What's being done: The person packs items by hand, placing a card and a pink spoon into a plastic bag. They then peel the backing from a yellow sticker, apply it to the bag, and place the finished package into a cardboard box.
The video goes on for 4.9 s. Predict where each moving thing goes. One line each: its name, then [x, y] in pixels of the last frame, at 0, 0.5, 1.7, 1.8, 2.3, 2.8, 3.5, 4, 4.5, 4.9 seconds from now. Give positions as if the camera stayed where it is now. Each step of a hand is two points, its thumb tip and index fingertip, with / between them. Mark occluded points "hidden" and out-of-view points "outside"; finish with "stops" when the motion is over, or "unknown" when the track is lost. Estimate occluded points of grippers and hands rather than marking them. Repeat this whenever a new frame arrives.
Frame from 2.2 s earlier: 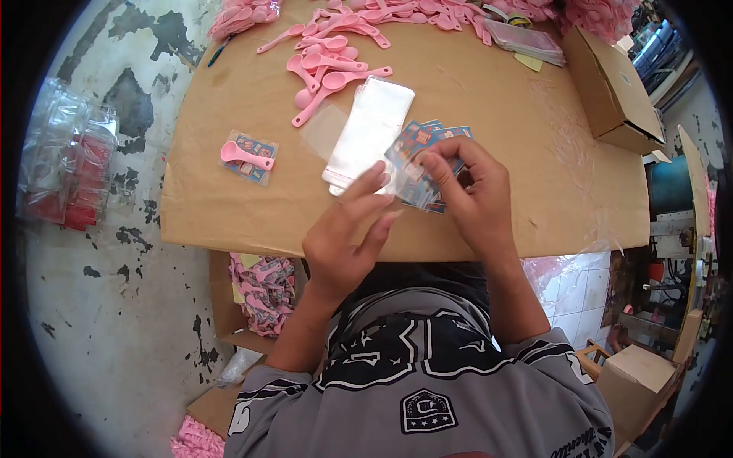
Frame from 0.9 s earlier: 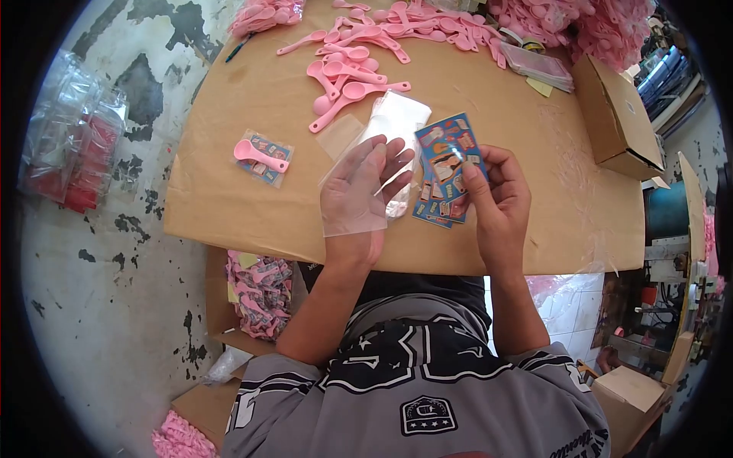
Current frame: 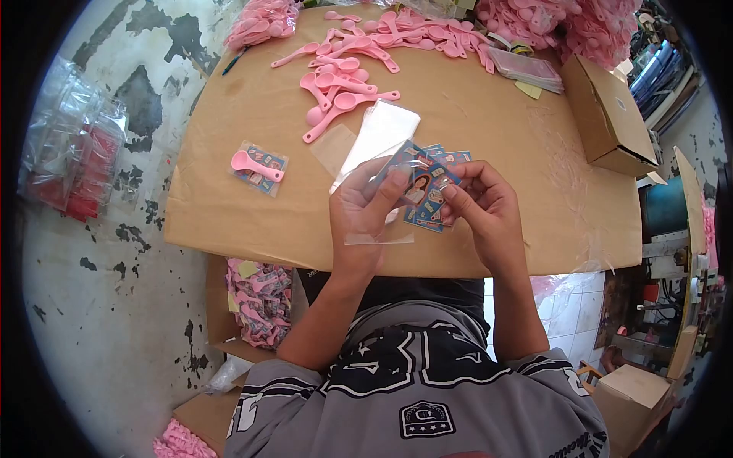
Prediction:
blue printed card with yellow back: [417, 183] [395, 172] [318, 181] [291, 190] [253, 213] [216, 189] [262, 174] [309, 172] [315, 174] [331, 164]
clear plastic bag: [379, 204] [392, 183] [327, 188] [304, 194] [257, 213] [219, 188] [269, 175] [318, 174] [324, 181] [348, 145]
pink plastic spoon: hidden hidden hidden hidden hidden [323, 138] [313, 173] [306, 156] [309, 157] [333, 144]
left hand: [401, 172]/[403, 157] [418, 183]/[413, 153] [299, 157]/[327, 144] [258, 162]/[281, 147] [222, 195]/[245, 174] [187, 186]/[203, 159] [244, 163]/[265, 135] [296, 146]/[329, 120] [305, 141]/[341, 118] [300, 136]/[336, 116]
right hand: [449, 183]/[447, 177] [433, 182]/[430, 171] [396, 229]/[386, 220] [417, 190]/[407, 177] [375, 83]/[378, 77] [365, 140]/[365, 134] [366, 169]/[372, 161] [358, 184]/[376, 152] [399, 161]/[371, 151] [357, 151]/[336, 129]

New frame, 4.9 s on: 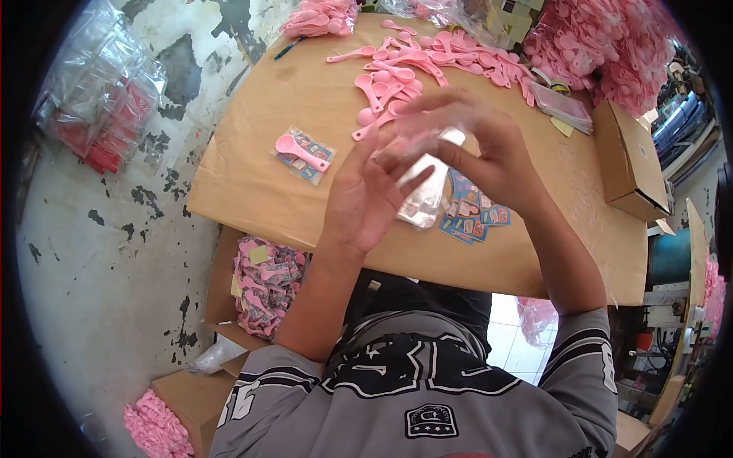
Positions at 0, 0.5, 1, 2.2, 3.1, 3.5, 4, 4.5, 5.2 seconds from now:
blue printed card with yellow back: [391, 165] [408, 162] [432, 166] [418, 156] [421, 150] [299, 152] stops
clear plastic bag: [415, 147] [408, 160] [435, 152] [418, 152] [417, 144] [300, 152] stops
pink plastic spoon: [401, 143] hidden hidden hidden hidden [292, 144] stops
clear plastic bag: hidden hidden hidden hidden hidden hidden [416, 166] [395, 161] [369, 150]
left hand: [370, 129]/[400, 119] [419, 124]/[409, 92] [452, 146]/[431, 88] [402, 122]/[404, 105] [422, 146]/[405, 96] [328, 152]/[323, 137] [387, 165]/[371, 169] [363, 148]/[361, 148] [377, 157]/[380, 146]
right hand: [428, 153]/[414, 129] [444, 100]/[449, 66] [470, 90]/[473, 71] [439, 106]/[431, 100] [453, 120]/[458, 102] [478, 102]/[482, 102] [496, 209]/[519, 192] [496, 208]/[511, 178] [497, 214]/[512, 189]

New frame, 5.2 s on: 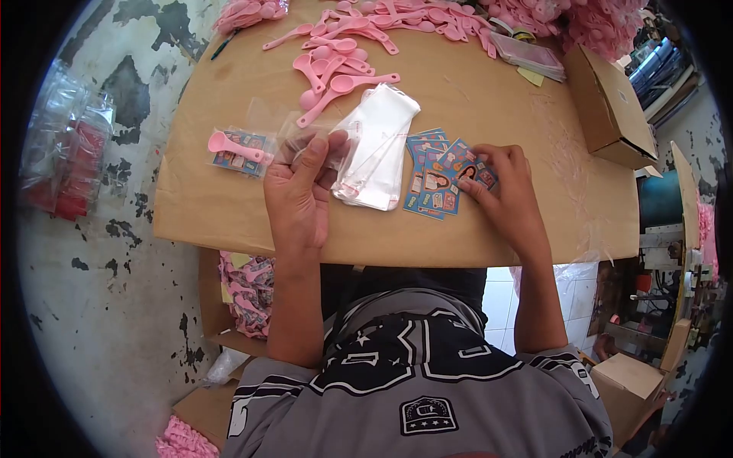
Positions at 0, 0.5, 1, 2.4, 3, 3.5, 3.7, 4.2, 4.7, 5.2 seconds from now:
blue printed card with yellow back: [471, 167] [487, 176] [466, 162] [377, 168] [348, 176] [285, 178] [273, 185] [281, 178] [256, 164] [318, 173]
clear plastic bag: [307, 140] [324, 140] [332, 147] [383, 174] [368, 177] [297, 179] [281, 185] [287, 180] [259, 166] [337, 178]
pink plastic spoon: [362, 81] [362, 81] [362, 81] [362, 81] [362, 81] [362, 81] [362, 81] [375, 79] [377, 187] [319, 162]
left hand: [316, 146]/[320, 133] [351, 145]/[349, 131] [346, 143]/[348, 129] [370, 153]/[361, 110] [346, 155]/[360, 114] [264, 148]/[285, 133] [241, 154]/[266, 136] [241, 159]/[276, 124] [213, 163]/[239, 119] [272, 155]/[320, 119]
right hand: [468, 183]/[482, 152] [489, 186]/[498, 167] [478, 170]/[475, 154] [411, 179]/[411, 175] [381, 185]/[401, 162] [372, 187]/[353, 173] [398, 78]/[391, 68] [398, 78]/[401, 69] [419, 200]/[413, 189] [377, 195]/[388, 169]

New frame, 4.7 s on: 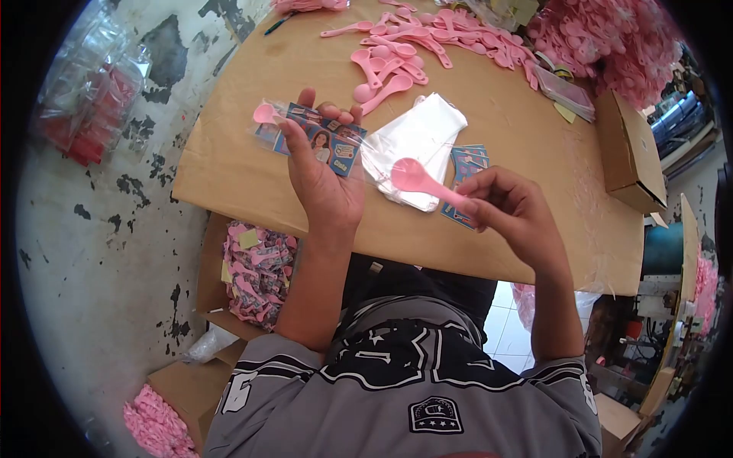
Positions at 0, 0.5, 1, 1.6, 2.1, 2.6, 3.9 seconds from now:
blue printed card with yellow back: [321, 139] [384, 160] [381, 154] [474, 188] [450, 211] [444, 218] [442, 212]
clear plastic bag: [325, 141] [394, 170] [386, 165] [471, 188] [452, 204] [447, 210] [442, 212]
pink plastic spoon: [429, 185] [379, 151] [378, 143] [508, 165] [469, 181] [460, 188] [454, 183]
left hand: [279, 126]/[310, 92] [341, 133]/[388, 111] [361, 117]/[394, 105] [425, 142]/[446, 124] [471, 185]/[470, 156] [466, 195]/[461, 146] [455, 185]/[459, 169]
right hand: [468, 204]/[462, 194] [430, 193]/[443, 171] [483, 210]/[483, 191] [495, 197]/[503, 159] [465, 202]/[492, 144] [487, 168]/[495, 148] [482, 191]/[474, 183]

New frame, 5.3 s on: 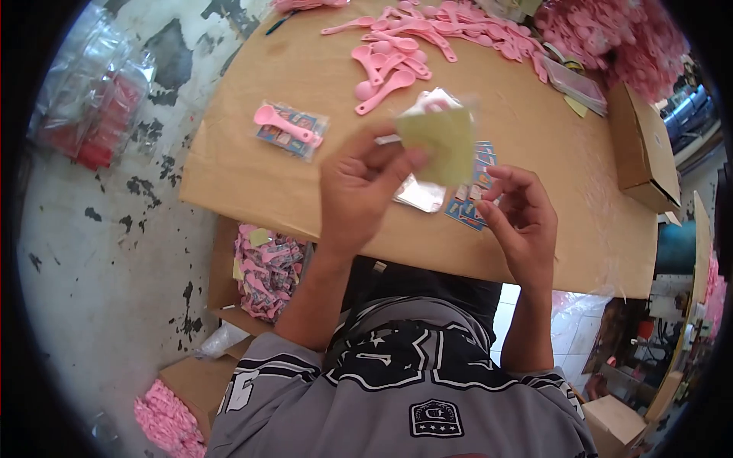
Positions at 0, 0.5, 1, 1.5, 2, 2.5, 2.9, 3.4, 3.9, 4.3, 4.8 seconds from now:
blue printed card with yellow back: [438, 145] [309, 95] stops
clear plastic bag: [438, 141] [310, 95] stops
blue printed card with yellow back: hidden [484, 198] [495, 196] [494, 188] [503, 186] [502, 175] [468, 195] [479, 192] [491, 178] [479, 189] [465, 192]
clear plastic bag: hidden [415, 143] [420, 137] [421, 138] [377, 116] [389, 118] [406, 120] [389, 99] [396, 110] [405, 127] [409, 127]
left hand: [418, 160]/[414, 126] [370, 135]/[366, 108] [392, 138]/[383, 140] [392, 138]/[388, 143] [384, 133]/[383, 125] [409, 141]/[409, 132] [432, 153]/[431, 139] [411, 137]/[414, 129] [417, 145]/[421, 134] [417, 144]/[420, 135] [435, 156]/[436, 141]
right hand: [481, 205]/[492, 170] [494, 184]/[514, 170] [490, 203]/[509, 170] [489, 204]/[509, 173] [500, 193]/[514, 173] [513, 177]/[496, 176] [477, 201]/[473, 185] [488, 199]/[485, 192] [499, 187]/[497, 179] [487, 197]/[485, 190] [473, 202]/[469, 189]

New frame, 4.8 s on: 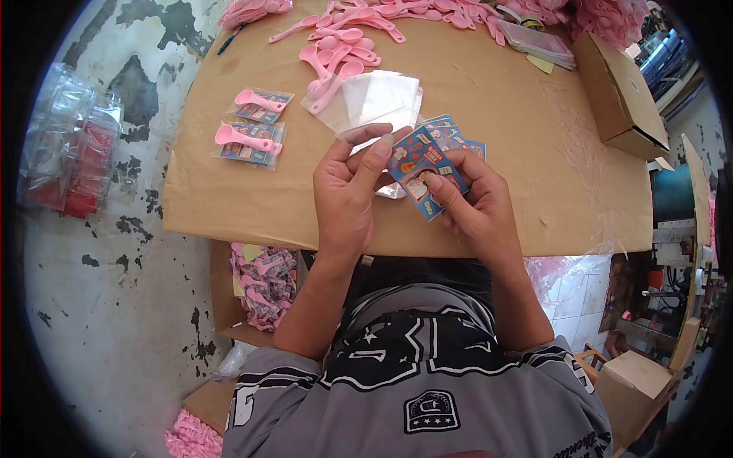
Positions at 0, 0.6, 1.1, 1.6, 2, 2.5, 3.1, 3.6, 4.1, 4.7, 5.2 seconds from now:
blue printed card with yellow back: [425, 172] [447, 165] [436, 166] [458, 168] [437, 174] [422, 149] [418, 164] [403, 176] [383, 170] [308, 169] [340, 173]
clear plastic bag: [349, 118] [360, 128] [365, 129] [361, 124] [381, 137] [404, 142] [414, 164] [392, 172] [383, 172] [322, 176] [350, 188]
left hand: [382, 141]/[384, 126] [371, 137]/[382, 122] [384, 146]/[396, 123] [376, 137]/[379, 123] [389, 143]/[396, 127] [405, 148]/[412, 132] [407, 148]/[396, 102] [376, 134]/[376, 90] [383, 136]/[401, 116] [280, 138]/[300, 125] [337, 144]/[358, 126]
right hand: [433, 180]/[429, 168] [465, 188]/[461, 163] [460, 187]/[451, 158] [460, 174]/[450, 165] [438, 178]/[428, 168] [455, 165]/[453, 155] [436, 168]/[431, 166] [423, 186]/[427, 189] [418, 193]/[441, 162] [454, 142]/[455, 133] [338, 66]/[301, 55]

